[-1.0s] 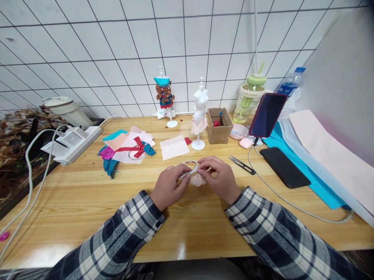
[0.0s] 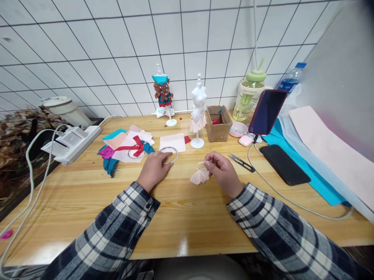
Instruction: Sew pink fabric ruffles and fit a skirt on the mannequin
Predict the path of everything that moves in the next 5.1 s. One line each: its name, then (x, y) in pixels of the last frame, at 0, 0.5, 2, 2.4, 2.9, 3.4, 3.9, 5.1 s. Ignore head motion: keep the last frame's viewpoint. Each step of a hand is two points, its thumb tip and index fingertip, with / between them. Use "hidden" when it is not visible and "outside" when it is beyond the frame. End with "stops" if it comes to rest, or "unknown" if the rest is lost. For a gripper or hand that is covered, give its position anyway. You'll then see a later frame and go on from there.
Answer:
left hand: (173, 163)/(173, 156) (193, 173)/(193, 176) (192, 175)/(193, 176) (192, 174)/(194, 174) (191, 172)/(192, 174) (192, 174)/(193, 174) (193, 176)/(193, 177) (189, 174)/(190, 178)
right hand: (204, 163)/(205, 165) (196, 171)/(199, 173) (194, 175)/(195, 178) (193, 173)/(192, 174) (194, 173)/(191, 173) (194, 174)/(192, 174) (194, 176)/(194, 176) (193, 176)/(192, 174)

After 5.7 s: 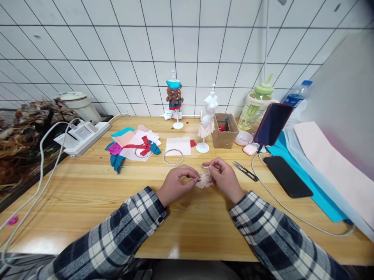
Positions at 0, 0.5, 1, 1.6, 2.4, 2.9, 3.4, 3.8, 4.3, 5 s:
left hand: (198, 180)/(201, 182) (191, 173)/(195, 175) (192, 172)/(195, 174) (193, 173)/(196, 176) (194, 172)/(195, 173) (200, 179)/(197, 177) (200, 176)/(197, 171) (199, 177)/(197, 175) (199, 175)/(196, 177) (197, 172)/(196, 175)
right hand: (209, 168)/(211, 169) (232, 124)/(231, 121) (232, 124)/(233, 116) (199, 171)/(194, 169) (196, 170)/(197, 172) (208, 164)/(208, 149) (206, 176)/(212, 145) (207, 178)/(207, 152) (201, 175)/(206, 151) (204, 168)/(201, 168)

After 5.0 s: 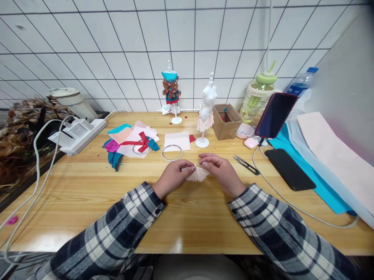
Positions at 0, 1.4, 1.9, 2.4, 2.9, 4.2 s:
pleated pale pink fabric ruffle: (198, 174) (193, 175) (194, 176) (198, 172) (193, 166) (203, 158)
left hand: (196, 168)/(196, 171) (196, 169)/(195, 169) (199, 171)/(197, 171) (198, 170)/(195, 172) (193, 164)/(191, 148) (193, 145)/(190, 137)
right hand: (203, 163)/(200, 164) (201, 168)/(196, 164) (197, 170)/(198, 170) (200, 165)/(197, 164) (203, 164)/(196, 154) (209, 155)/(206, 155)

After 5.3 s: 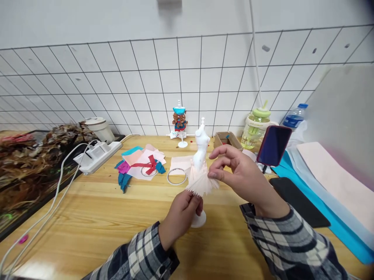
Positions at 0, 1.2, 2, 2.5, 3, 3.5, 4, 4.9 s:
pleated pale pink fabric ruffle: (200, 184) (200, 178) (199, 178) (195, 171) (191, 168) stops
white mini mannequin with pink skirt: (200, 165) (206, 165) (205, 163) (203, 161) (194, 159) (196, 158) (193, 160) (207, 165)
left hand: (202, 193)/(202, 208) (204, 193)/(206, 194) (197, 194)/(195, 204) (200, 190)/(197, 201) (195, 185)/(194, 195) (195, 187)/(196, 190) (198, 186)/(201, 181) (199, 190)/(201, 189)
right hand: (207, 172)/(207, 161) (205, 168)/(204, 168) (203, 168)/(209, 170) (200, 179)/(193, 170) (199, 171)/(196, 161) (193, 175)/(199, 177) (211, 167)/(220, 180) (203, 167)/(217, 179)

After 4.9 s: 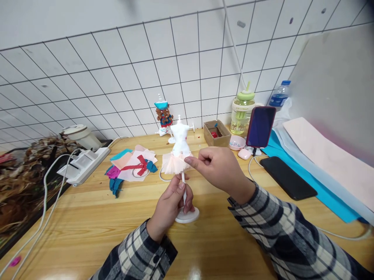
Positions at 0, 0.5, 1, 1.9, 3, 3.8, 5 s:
pleated pale pink fabric ruffle: (174, 164) (174, 162) (164, 156) (163, 161) (180, 166) (178, 168) (194, 135)
white mini mannequin with pink skirt: (181, 158) (180, 157) (163, 153) (165, 163) (179, 159) (184, 160) (195, 128)
left hand: (186, 184)/(189, 183) (184, 181)/(187, 181) (170, 171)/(175, 168) (175, 172)/(173, 175) (187, 182)/(181, 179) (187, 183)/(181, 182) (200, 142)/(197, 145)
right hand: (185, 160)/(202, 170) (192, 168)/(182, 172) (198, 170)/(190, 171) (192, 177)/(185, 179) (193, 164)/(193, 166) (192, 168)/(188, 164) (199, 192)/(196, 194)

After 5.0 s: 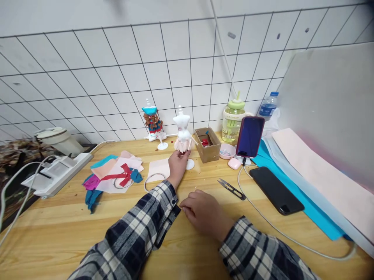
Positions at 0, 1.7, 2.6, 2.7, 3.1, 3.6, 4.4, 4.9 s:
folded peach fabric strip: (106, 168) (82, 163) (176, 201) (178, 202) (174, 193) (176, 212) (186, 213) (178, 202)
left hand: (190, 151)/(187, 154) (72, 177)/(67, 177) (171, 204)/(177, 189) (172, 204)/(176, 190) (168, 196)/(168, 184) (147, 189)/(174, 202) (170, 210)/(180, 198) (160, 194)/(169, 190)
right hand: (185, 207)/(182, 210) (193, 198)/(188, 199) (182, 205)/(178, 191) (181, 205)/(182, 193) (180, 206)/(180, 197) (190, 198)/(188, 198) (197, 193)/(194, 185) (198, 187)/(200, 180)

